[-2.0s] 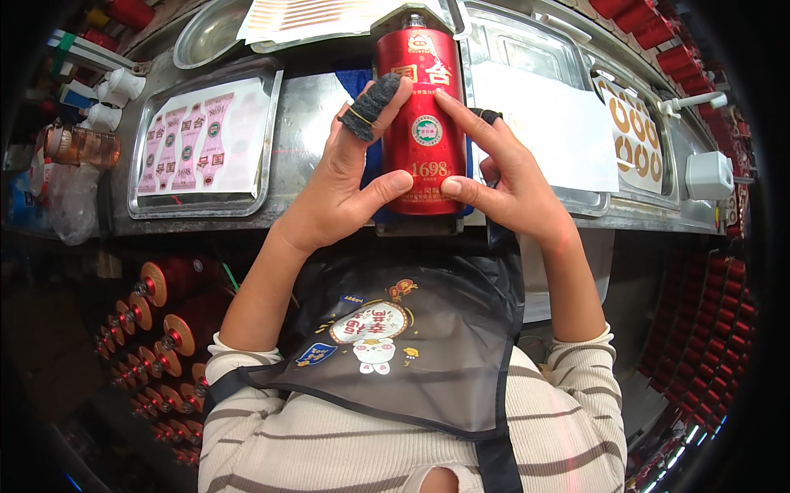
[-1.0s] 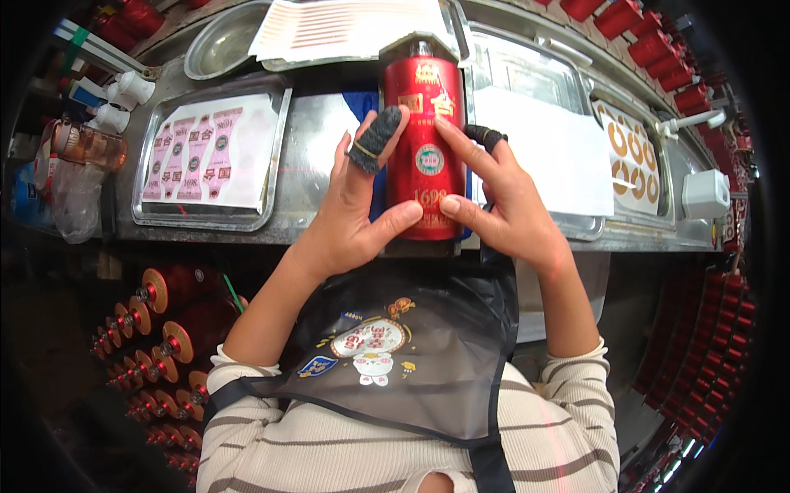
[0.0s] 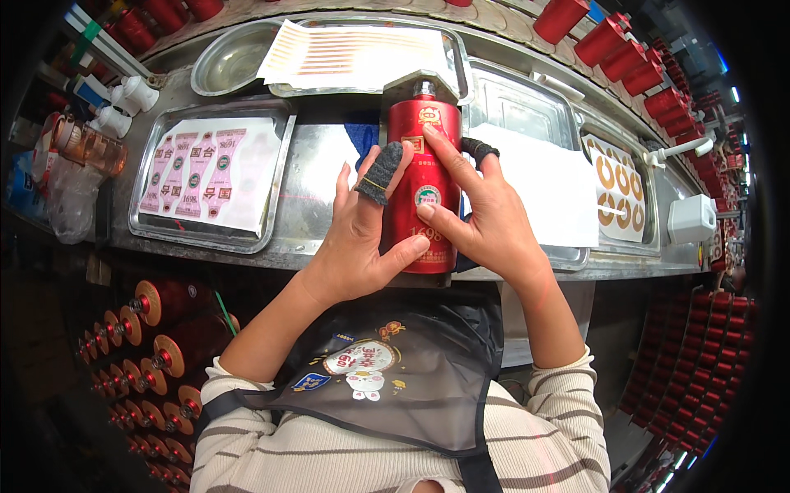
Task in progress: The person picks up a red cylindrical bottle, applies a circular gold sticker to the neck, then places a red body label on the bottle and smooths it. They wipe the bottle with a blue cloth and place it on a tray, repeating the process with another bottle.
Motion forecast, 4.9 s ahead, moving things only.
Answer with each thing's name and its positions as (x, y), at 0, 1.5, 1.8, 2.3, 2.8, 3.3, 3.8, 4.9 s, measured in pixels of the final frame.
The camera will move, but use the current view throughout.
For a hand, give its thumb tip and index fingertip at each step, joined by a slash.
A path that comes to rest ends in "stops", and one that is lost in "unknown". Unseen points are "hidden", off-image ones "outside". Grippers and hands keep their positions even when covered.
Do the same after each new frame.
red cylindrical bottle: (423, 181) (411, 164) (411, 161) (404, 168) (412, 172) (401, 165) (418, 177) (420, 184)
dark blue flat scraper: hidden hidden hidden hidden hidden hidden (469, 194) (443, 134)
left hand: (424, 246)/(404, 152) (385, 186)/(371, 115) (385, 183)/(370, 113) (390, 196)/(374, 125) (405, 230)/(382, 140) (383, 222)/(367, 138) (411, 256)/(371, 151) (415, 257)/(376, 153)
right hand: (426, 214)/(435, 134) (395, 191)/(406, 111) (397, 187)/(411, 109) (399, 231)/(432, 142) (407, 227)/(432, 144) (438, 190)/(445, 145) (459, 206)/(477, 164) (448, 135)/(445, 121)

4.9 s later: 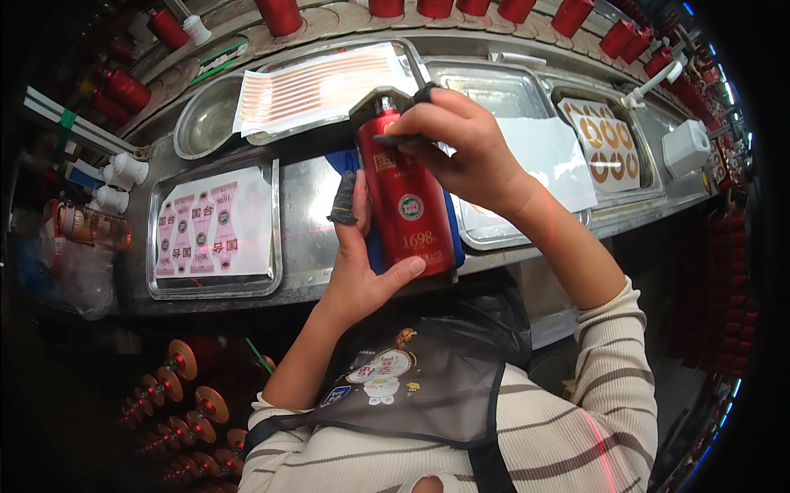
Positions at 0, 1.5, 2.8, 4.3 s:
dark blue flat scraper: (410, 144) (435, 204) (481, 162) (445, 277)
left hand: (417, 264)/(358, 177) (418, 286)/(401, 259) (445, 215)/(422, 206) (419, 262)/(382, 209)
right hand: (416, 144)/(408, 132) (434, 199)/(452, 186) (474, 151)/(486, 145) (449, 281)/(444, 268)

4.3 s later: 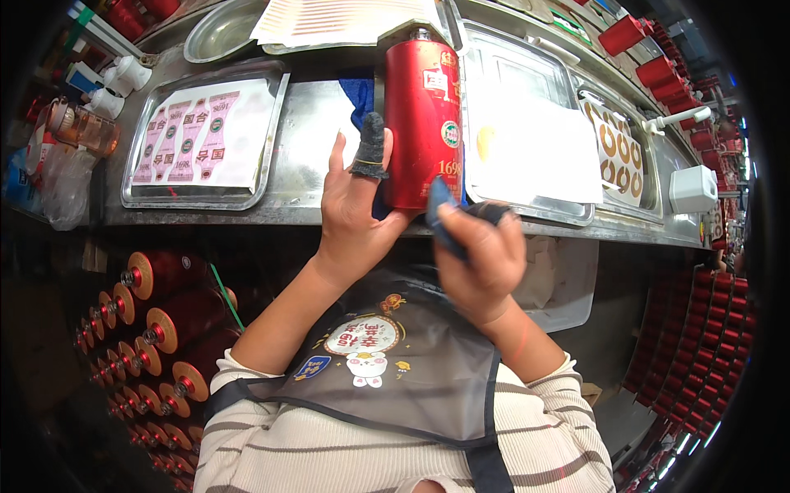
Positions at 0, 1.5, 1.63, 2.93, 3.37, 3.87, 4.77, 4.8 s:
dark blue flat scraper: (447, 218) (492, 180) (481, 201) (499, 261) (509, 252) (510, 258) hidden hidden
left hand: (416, 203)/(392, 131) (423, 219)/(376, 132) (424, 221)/(377, 137) (419, 221)/(381, 158) (274, 14)/(255, 23) (285, 16)/(270, 11) outside outside
right hand: (448, 226)/(449, 205) (492, 149)/(501, 153) (478, 189)/(486, 188) (477, 206)/(485, 201) (497, 199)/(497, 193) (499, 213)/(499, 204) (477, 8)/outside (471, 2)/outside

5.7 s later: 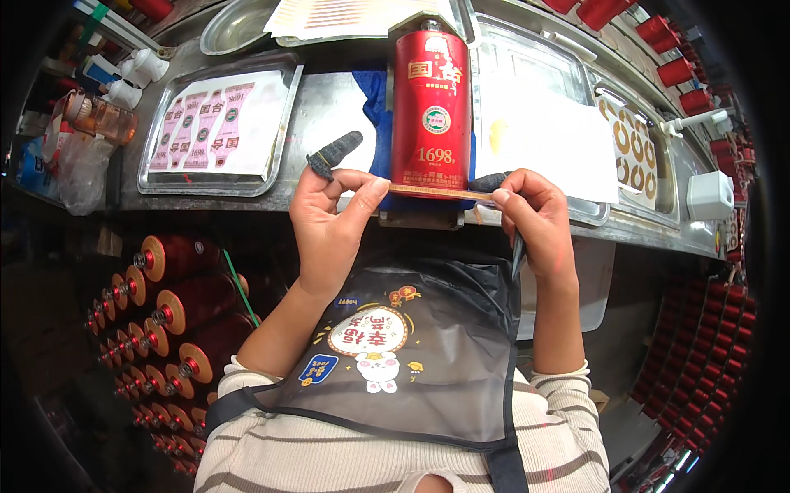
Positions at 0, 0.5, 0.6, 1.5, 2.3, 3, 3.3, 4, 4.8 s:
red cylindrical bottle: (432, 111) (432, 111) (432, 111) (432, 111) (429, 121) (428, 119) (428, 119) (406, 122) (397, 124)
dark blue flat scraper: (517, 250) (507, 250) (506, 250) (499, 250) (479, 260) (482, 259) (479, 260) (490, 259) (493, 265)
thin gold strip sticker: (437, 192) (434, 194) (433, 196) (428, 200) (433, 202) (436, 203) (435, 203) (447, 206) (455, 203)
left hand: (381, 185)/(358, 145) (381, 186)/(362, 148) (382, 186)/(363, 149) (367, 182)/(357, 148) (411, 188)/(381, 131) (409, 191)/(381, 135) (411, 191)/(383, 135) (440, 213)/(405, 151) (417, 187)/(398, 140)
right hand: (497, 191)/(502, 203) (486, 191)/(494, 203) (483, 194)/(493, 205) (483, 190)/(475, 192) (456, 193)/(474, 189) (466, 192)/(474, 194) (459, 196)/(474, 192) (477, 198)/(486, 189) (483, 194)/(489, 188)

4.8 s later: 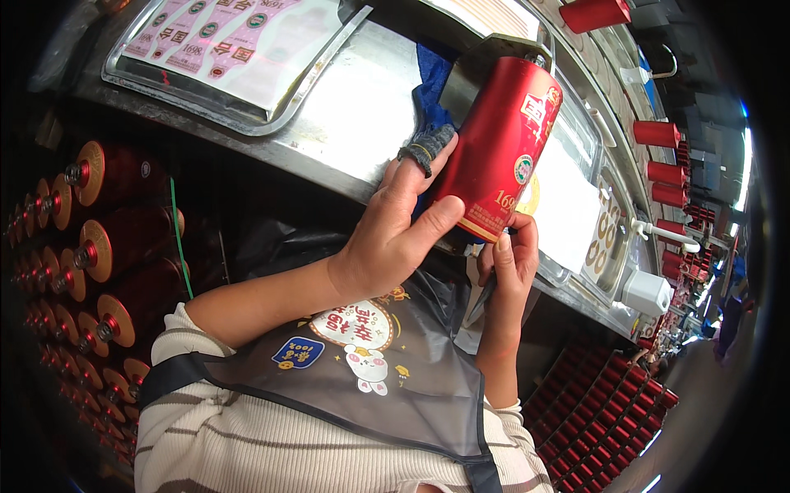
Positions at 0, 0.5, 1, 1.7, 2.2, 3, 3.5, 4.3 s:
red cylindrical bottle: (499, 145) (499, 143) (496, 140) (488, 132) (482, 134) (486, 131) (476, 134) (484, 138)
dark blue flat scraper: (481, 296) (478, 298) (478, 292) (471, 280) (481, 285) (497, 294) stops
thin gold strip sticker: (475, 229) (462, 214) (465, 213) (453, 212) (444, 211) (448, 214) (450, 216) (464, 224)
left hand: (458, 204)/(450, 141) (451, 266)/(443, 230) (429, 240)/(394, 232) (460, 231)/(471, 217) (415, 230)/(423, 180) (444, 225)/(476, 215) (398, 227)/(397, 201) (455, 227)/(467, 198)
right hand: (501, 230)/(500, 223) (501, 227)/(501, 221) (493, 223)/(497, 218) (479, 219)/(480, 214) (467, 236)/(478, 228) (486, 231)/(486, 235) stops

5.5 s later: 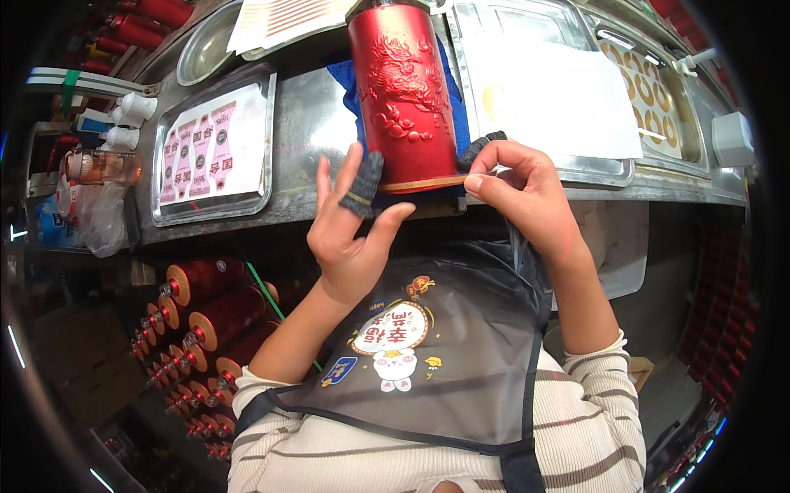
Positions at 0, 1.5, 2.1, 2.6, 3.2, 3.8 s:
dark blue flat scraper: (516, 244) (481, 251) (463, 266) (457, 257) (450, 247) hidden
thin gold strip sticker: (422, 184) (422, 184) (422, 183) (432, 186) (393, 190) hidden
left hand: (405, 208)/(381, 168) (407, 212)/(399, 190) (422, 195)/(389, 145) (401, 218)/(385, 189) (409, 214)/(403, 194) (420, 186)/(423, 111)
right hand: (465, 182)/(473, 185) (435, 176)/(466, 168) (442, 205)/(459, 161) (412, 183)/(448, 142) (446, 173)/(444, 148) (436, 238)/(423, 214)

